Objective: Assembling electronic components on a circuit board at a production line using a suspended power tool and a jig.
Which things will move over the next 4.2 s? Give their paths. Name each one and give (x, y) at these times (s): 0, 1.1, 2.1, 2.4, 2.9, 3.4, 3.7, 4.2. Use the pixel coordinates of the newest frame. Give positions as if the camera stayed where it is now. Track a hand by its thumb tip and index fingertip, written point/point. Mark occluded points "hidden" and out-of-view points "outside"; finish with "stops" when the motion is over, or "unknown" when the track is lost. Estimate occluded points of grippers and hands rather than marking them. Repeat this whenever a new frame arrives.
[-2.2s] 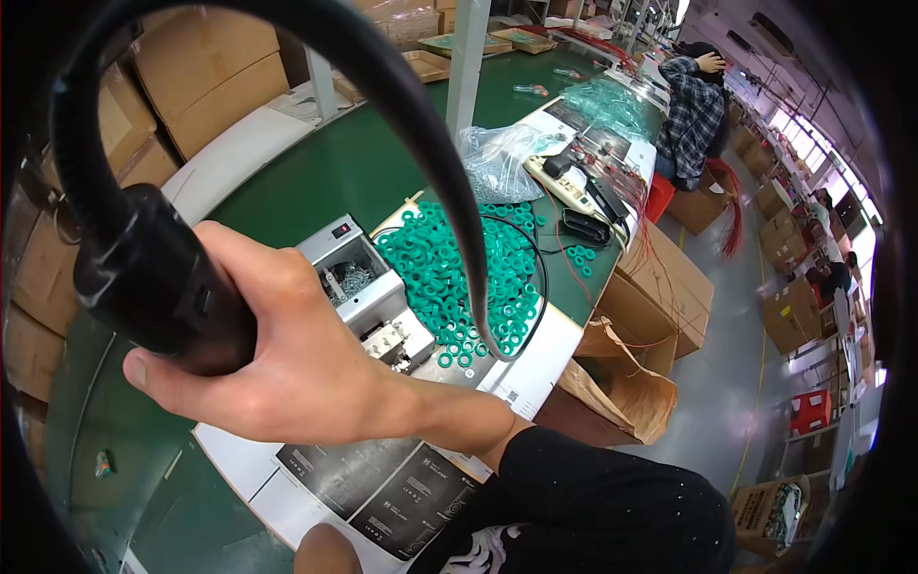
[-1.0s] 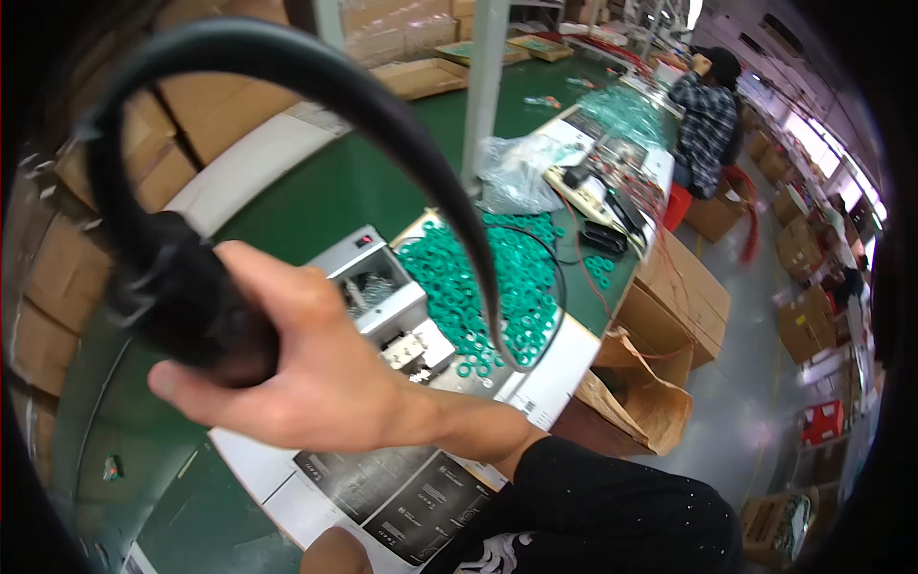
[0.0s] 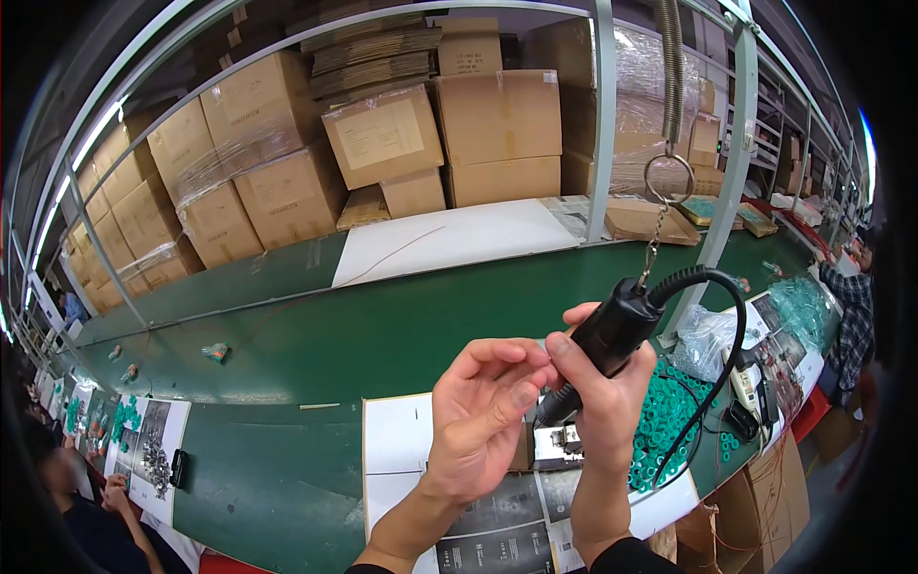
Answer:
black electric screwdriver: (602, 344) (620, 383) (621, 384) (626, 386) (625, 384) (627, 380) (623, 379) (621, 369)
left hand: (530, 394)/(515, 357) (538, 447)/(510, 409) (553, 449)/(507, 410) (552, 439)/(512, 420) (543, 407)/(512, 421) (550, 407)/(524, 418) (538, 389)/(524, 396) (476, 317)/(479, 317)
right hand: (552, 341)/(568, 321) (550, 413)/(571, 366) (549, 417)/(573, 369) (555, 418)/(582, 369) (554, 416)/(580, 367) (556, 409)/(581, 363) (553, 407)/(579, 359) (560, 391)/(583, 346)

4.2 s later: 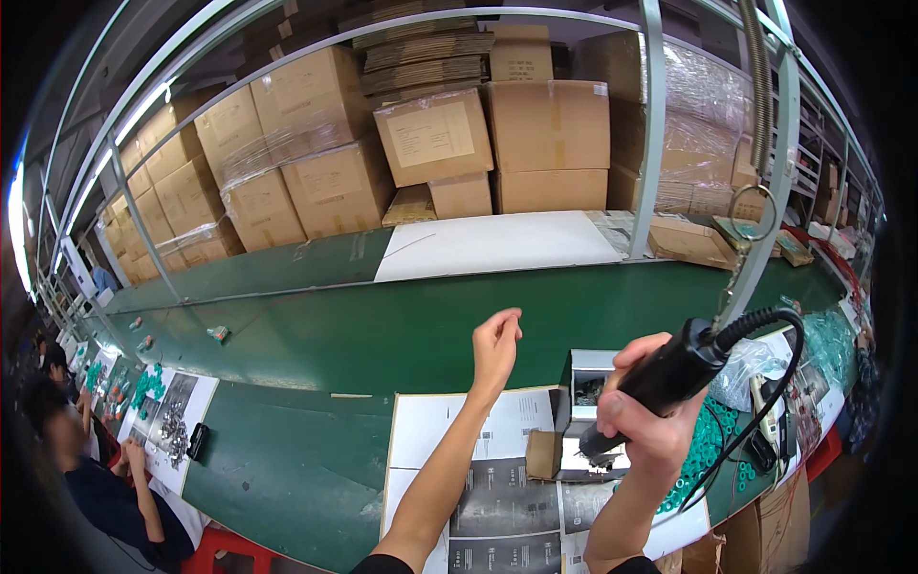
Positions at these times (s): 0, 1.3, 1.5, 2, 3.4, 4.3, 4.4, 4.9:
black electric screwdriver: (660, 382) (666, 378) (665, 378) (640, 368) (673, 361) (656, 372) (650, 378) (646, 393)
left hand: (517, 322)/(521, 321) (503, 331)/(503, 334) (516, 321)/(518, 328) (566, 364)/(571, 360) (660, 535)/(660, 522) (675, 549)/(693, 515) (674, 554)/(694, 521) outside/(700, 556)
right hand: (601, 398)/(627, 356) (605, 398)/(634, 355) (602, 396)/(630, 355) (582, 375)/(607, 342) (644, 340)/(659, 318) (635, 346)/(648, 322) (639, 345)/(647, 321) (644, 351)/(651, 320)

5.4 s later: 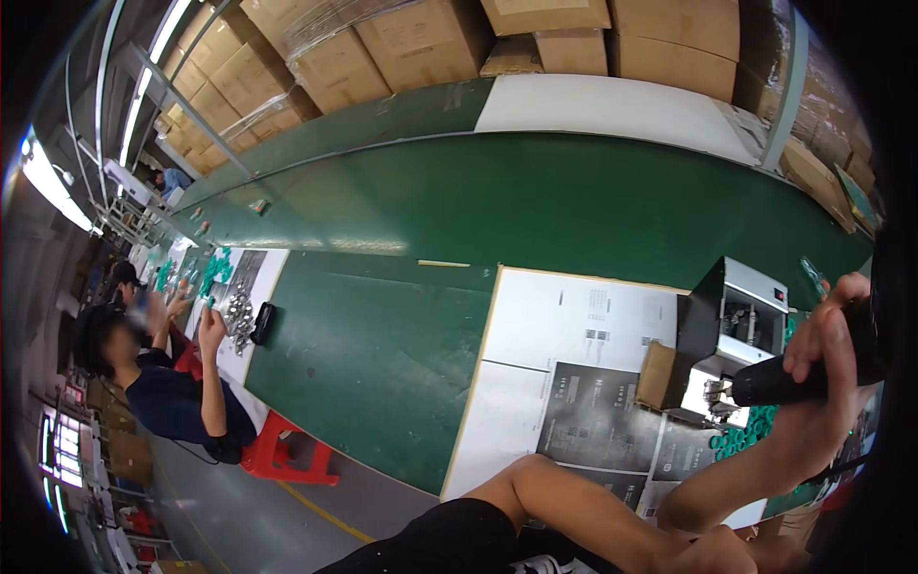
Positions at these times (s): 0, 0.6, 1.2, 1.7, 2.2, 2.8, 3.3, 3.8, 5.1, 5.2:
black electric screwdriver: (812, 366) (810, 361) (812, 360) (808, 374) (839, 349) (849, 345) (846, 343) (834, 304) (824, 278) (823, 275)
right hand: (832, 317)/(833, 272) (829, 316)/(831, 271) (833, 316)/(833, 272) (833, 321)/(831, 276) (834, 295)/(836, 261) (813, 318)/(831, 286) (808, 313)/(821, 285) (802, 283)/(814, 286) (796, 287)/(808, 285) (796, 284)/(808, 282)

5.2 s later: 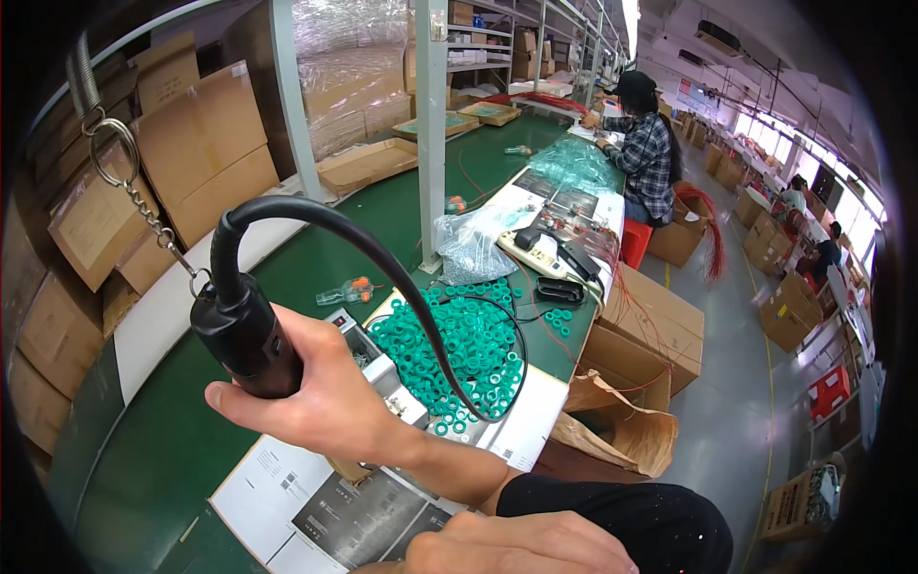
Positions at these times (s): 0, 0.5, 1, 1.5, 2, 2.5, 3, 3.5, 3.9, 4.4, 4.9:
black electric screwdriver: (250, 342) (255, 333) (259, 328) (265, 323) (267, 321) (273, 311) (314, 283) (233, 339) (243, 328) (267, 308) (376, 270)
left hand: outside outside outside (523, 491)/(535, 484) (462, 459)/(471, 460) (358, 418)/(356, 388) (404, 392)/(390, 369) (260, 386)/(261, 412) (310, 382)/(306, 404) (312, 358)/(303, 377) (452, 430)/(452, 426)
right hand: (219, 392)/(242, 365) (214, 384)/(247, 359) (215, 382)/(253, 359) (221, 378)/(244, 346) (223, 371)/(246, 343) (234, 360)/(264, 339) (250, 317)/(288, 285) (223, 366)/(231, 301) (236, 380)/(230, 318) (218, 339)/(234, 299) (399, 227)/(363, 196)

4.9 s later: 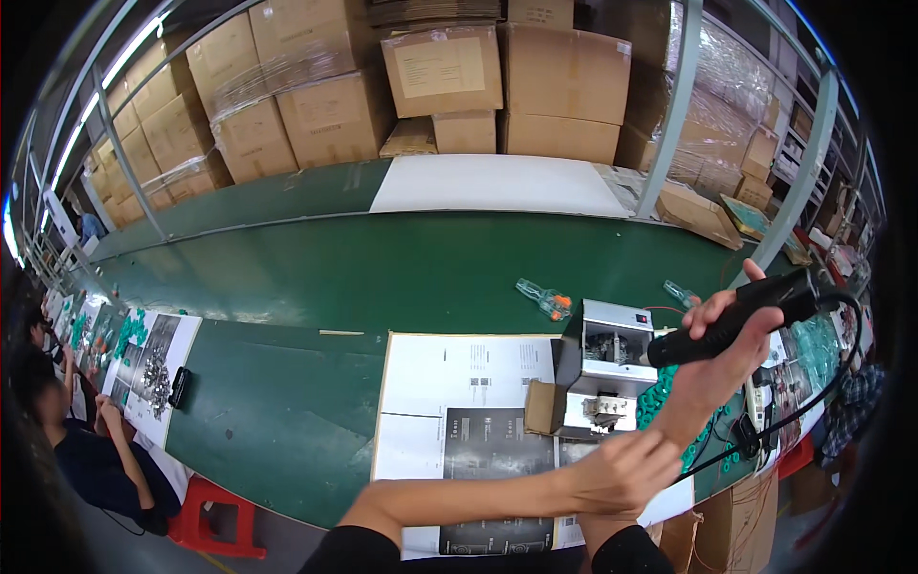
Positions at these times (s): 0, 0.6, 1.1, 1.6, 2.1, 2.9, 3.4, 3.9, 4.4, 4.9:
black electric screwdriver: (736, 319) (749, 312) (716, 320) (684, 370) (590, 467) (579, 480) (680, 379) (557, 477) (548, 476) (629, 432)
clear teal plastic housing with orange parts: (545, 298) (536, 302) (467, 444) (506, 467) (481, 465) (479, 460) (479, 466) (469, 462) stops
left hand: (653, 456)/(659, 453) (517, 305)/(522, 292) (445, 455)/(446, 433) (493, 483)/(498, 457) (489, 496)/(494, 472) (489, 498)/(496, 472) (484, 496)/(490, 471) stops
right hand: (777, 310)/(753, 265) (754, 316)/(748, 258) (686, 310)/(693, 282) (646, 367)/(659, 348) (556, 486)/(592, 427) (533, 474)/(559, 455) (656, 364)/(676, 335) (523, 483)/(556, 440) (498, 475)/(534, 453) (594, 427)/(611, 400)

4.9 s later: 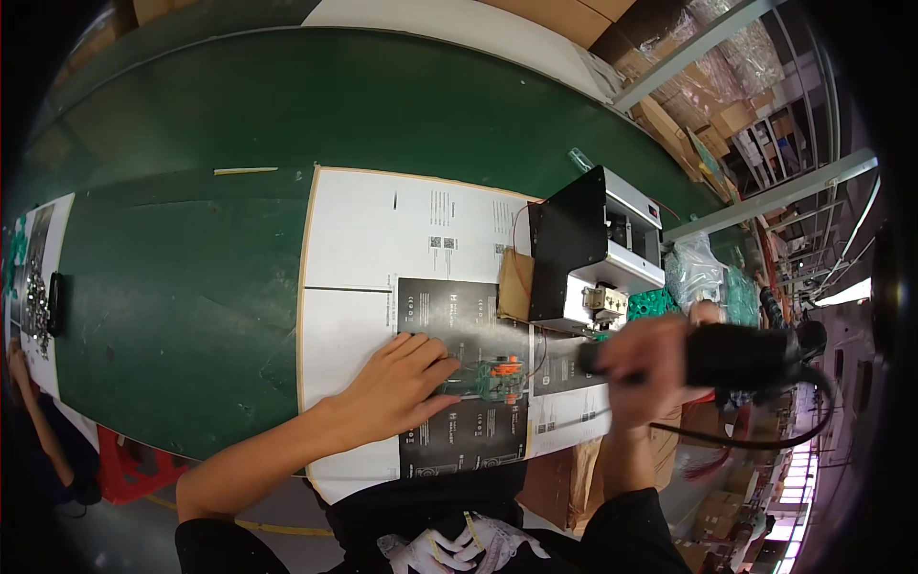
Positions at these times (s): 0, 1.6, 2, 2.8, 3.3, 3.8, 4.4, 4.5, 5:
black electric screwdriver: (696, 357) (544, 439) (739, 319) (727, 389) (725, 399) (698, 387) (621, 392) (617, 395) (672, 363)
clear teal plastic housing with orange parts: (486, 379) (444, 390) (381, 160) (332, 72) stops
clear teal plastic housing with orange parts: (581, 159) (581, 159) (581, 159) (572, 158) (552, 166) (481, 379) (462, 380) stops
left hand: (452, 402)/(453, 369) (449, 404)/(445, 381) (332, 193)/(329, 170) (523, 161)/(533, 131) (514, 176)/(511, 155) (433, 386)/(439, 353) (437, 397)/(442, 363) (430, 397)/(435, 363) (421, 402)/(425, 367)
right hand: (648, 340)/(674, 311) (459, 405)/(485, 385) (721, 290)/(743, 271) (692, 386)/(721, 343) (689, 397)/(721, 354) (660, 386)/(696, 337) (558, 385)/(606, 347) (544, 386)/(590, 356) (626, 344)/(660, 318)

